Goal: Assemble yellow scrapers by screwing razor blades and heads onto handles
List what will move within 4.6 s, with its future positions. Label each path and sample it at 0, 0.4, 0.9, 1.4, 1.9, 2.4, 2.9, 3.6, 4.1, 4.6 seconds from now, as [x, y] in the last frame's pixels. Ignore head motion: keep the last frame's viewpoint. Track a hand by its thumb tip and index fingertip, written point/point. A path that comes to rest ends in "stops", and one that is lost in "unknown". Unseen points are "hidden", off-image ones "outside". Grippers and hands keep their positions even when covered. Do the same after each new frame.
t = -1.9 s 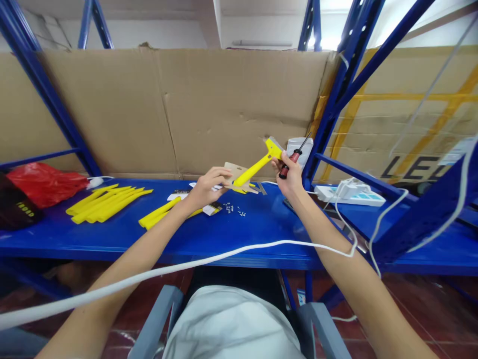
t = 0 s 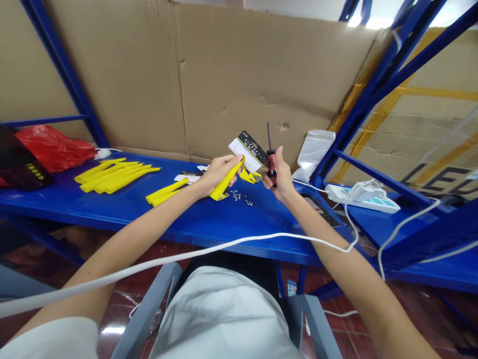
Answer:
yellow scraper with fitted blade: [229, 178] [231, 179] [228, 181] [231, 174] [232, 172] [228, 167] [227, 179] [231, 172] [222, 171] [165, 176]
black and white packaging card: [248, 152] [251, 154] [247, 157] [247, 157] [249, 159] [243, 149] [244, 151] [249, 161] [236, 139] [187, 161]
left hand: [244, 154]/[241, 165] [248, 159]/[244, 168] [246, 157]/[243, 171] [251, 168]/[235, 162] [240, 170]/[244, 151] [241, 155]/[243, 161] [242, 152]/[242, 168] [244, 174]/[243, 159] [234, 145]/[232, 157] [188, 161]/[179, 172]
right hand: [279, 146]/[267, 164] [263, 157]/[268, 162] [265, 154]/[270, 166] [260, 158]/[268, 165] [263, 156]/[273, 168] [268, 151]/[267, 163] [267, 153]/[266, 166] [263, 156]/[270, 164] [264, 160]/[271, 161] [260, 164]/[264, 167]

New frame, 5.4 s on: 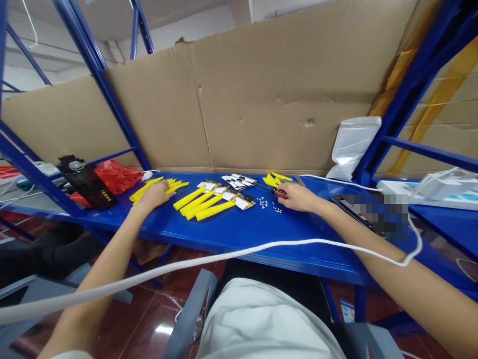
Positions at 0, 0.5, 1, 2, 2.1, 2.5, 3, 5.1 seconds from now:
red and black screwdriver: [281, 193] [282, 193] [283, 194] [295, 200] stops
yellow scraper handle: hidden [179, 171] [249, 157] [271, 185] [270, 186] [269, 192] [269, 196] [264, 193]
metal razor blade: hidden hidden hidden hidden hidden [315, 145] [286, 158] [273, 159]
left hand: [176, 190]/[172, 189] [183, 167]/[182, 163] [258, 138]/[260, 138] [283, 172]/[276, 170] [282, 173]/[275, 171] [280, 177]/[276, 174] [286, 171]/[282, 177] [278, 159]/[271, 173]
right hand: [279, 199]/[280, 198] [278, 197]/[279, 197] [276, 197]/[283, 196] [296, 185]/[300, 182] [298, 184]/[302, 180] [311, 149]/[311, 154] [288, 165]/[291, 168] [282, 187]/[286, 191]

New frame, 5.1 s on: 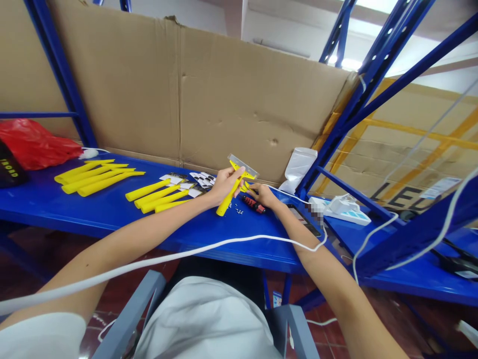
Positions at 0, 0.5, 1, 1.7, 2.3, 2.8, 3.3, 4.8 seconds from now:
metal razor blade: [243, 165] [244, 166] [244, 167] [245, 168] [246, 179] [245, 177] [244, 175] [250, 170]
yellow scraper head plate: hidden [247, 188] [264, 168] [267, 167] [253, 170] [244, 177] [243, 177] [249, 175]
left hand: [248, 165]/[240, 177] [248, 167]/[240, 178] [248, 168]/[241, 179] [248, 170]/[243, 180] [249, 181]/[245, 186] [248, 182]/[246, 184] [252, 180]/[248, 183] [256, 179]/[251, 180]
right hand: [245, 192]/[248, 195] [250, 190]/[252, 191] [266, 167]/[269, 171] [268, 168]/[271, 168] [259, 170]/[263, 173] [250, 172]/[254, 181] [247, 175]/[249, 179] [254, 174]/[256, 178]

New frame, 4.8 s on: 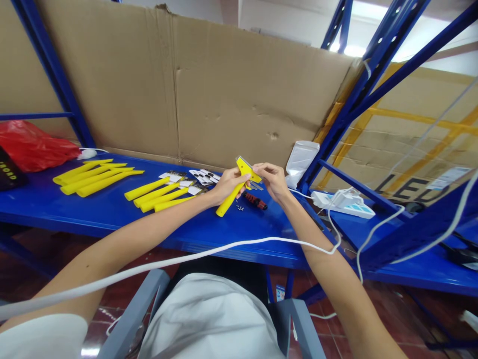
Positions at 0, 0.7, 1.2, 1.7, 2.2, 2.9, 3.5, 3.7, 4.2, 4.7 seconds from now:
yellow scraper handle: [232, 194] [234, 189] [235, 186] [231, 201] [230, 206] [228, 208] [212, 216] [216, 217] stops
metal razor blade: [249, 166] [248, 159] [247, 156] [242, 178] [243, 188] [244, 188] [242, 210] [246, 212] [247, 217] [245, 217]
yellow scraper head plate: [249, 171] [247, 164] [245, 162] [240, 181] [241, 190] [242, 191] [238, 211] [242, 212] [243, 216] [241, 217]
left hand: [256, 175]/[251, 175] [253, 168]/[248, 169] [252, 167]/[247, 170] [245, 178]/[240, 184] [246, 185]/[244, 193] [246, 186]/[241, 195] [242, 213]/[229, 212] [247, 214]/[236, 210] [244, 217]/[243, 204] [242, 215]/[245, 209]
right hand: [253, 170]/[256, 173] [261, 166]/[259, 169] [306, 235]/[315, 221] [302, 224]/[311, 210] [301, 227]/[309, 202] [295, 224]/[309, 204] [307, 229]/[320, 215] [311, 231]/[319, 220] [310, 230]/[320, 222] [303, 228]/[311, 217]

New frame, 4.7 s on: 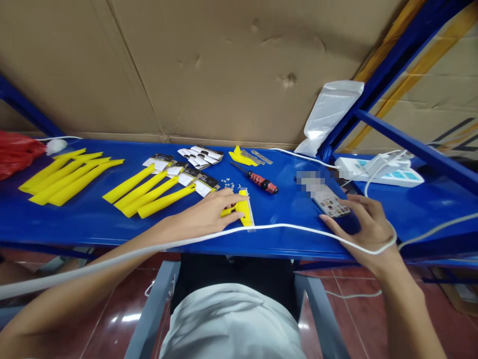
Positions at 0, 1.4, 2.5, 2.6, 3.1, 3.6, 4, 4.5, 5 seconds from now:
left hand: [245, 214]/[249, 201] [232, 187]/[236, 185] [234, 186]/[231, 187] [234, 185]/[231, 187] [234, 186]/[229, 186] [232, 188]/[227, 188] [234, 183]/[230, 183] [238, 179]/[241, 179] [236, 179]/[243, 179]
right hand: [325, 216]/[338, 201] [323, 212]/[340, 200] [333, 207]/[343, 201] [334, 208]/[343, 203] [333, 208]/[346, 208] [329, 215]/[349, 203] [325, 214]/[339, 203] [324, 217]/[332, 208] [325, 218]/[336, 206]

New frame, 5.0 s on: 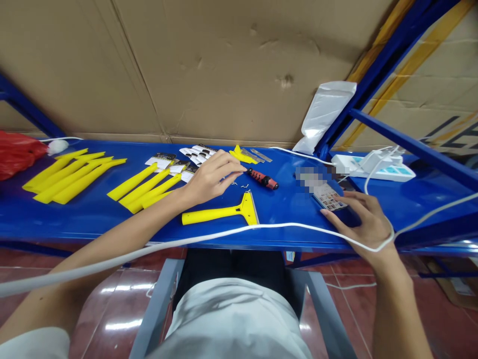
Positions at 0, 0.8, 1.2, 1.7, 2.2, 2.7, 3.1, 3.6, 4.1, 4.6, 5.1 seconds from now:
left hand: [238, 174]/[245, 174] [244, 179]/[241, 177] [245, 182]/[240, 179] [244, 182]/[240, 179] [244, 181]/[239, 178] [240, 177]/[246, 176] [239, 176]/[253, 172] stops
right hand: [324, 211]/[333, 200] [323, 210]/[336, 196] [324, 209]/[337, 197] [323, 211]/[336, 198] [323, 209]/[338, 195] [323, 210]/[340, 194] [333, 207]/[341, 204] [331, 208]/[339, 205] [319, 207]/[332, 191] [305, 197]/[317, 178] [304, 188]/[313, 173]

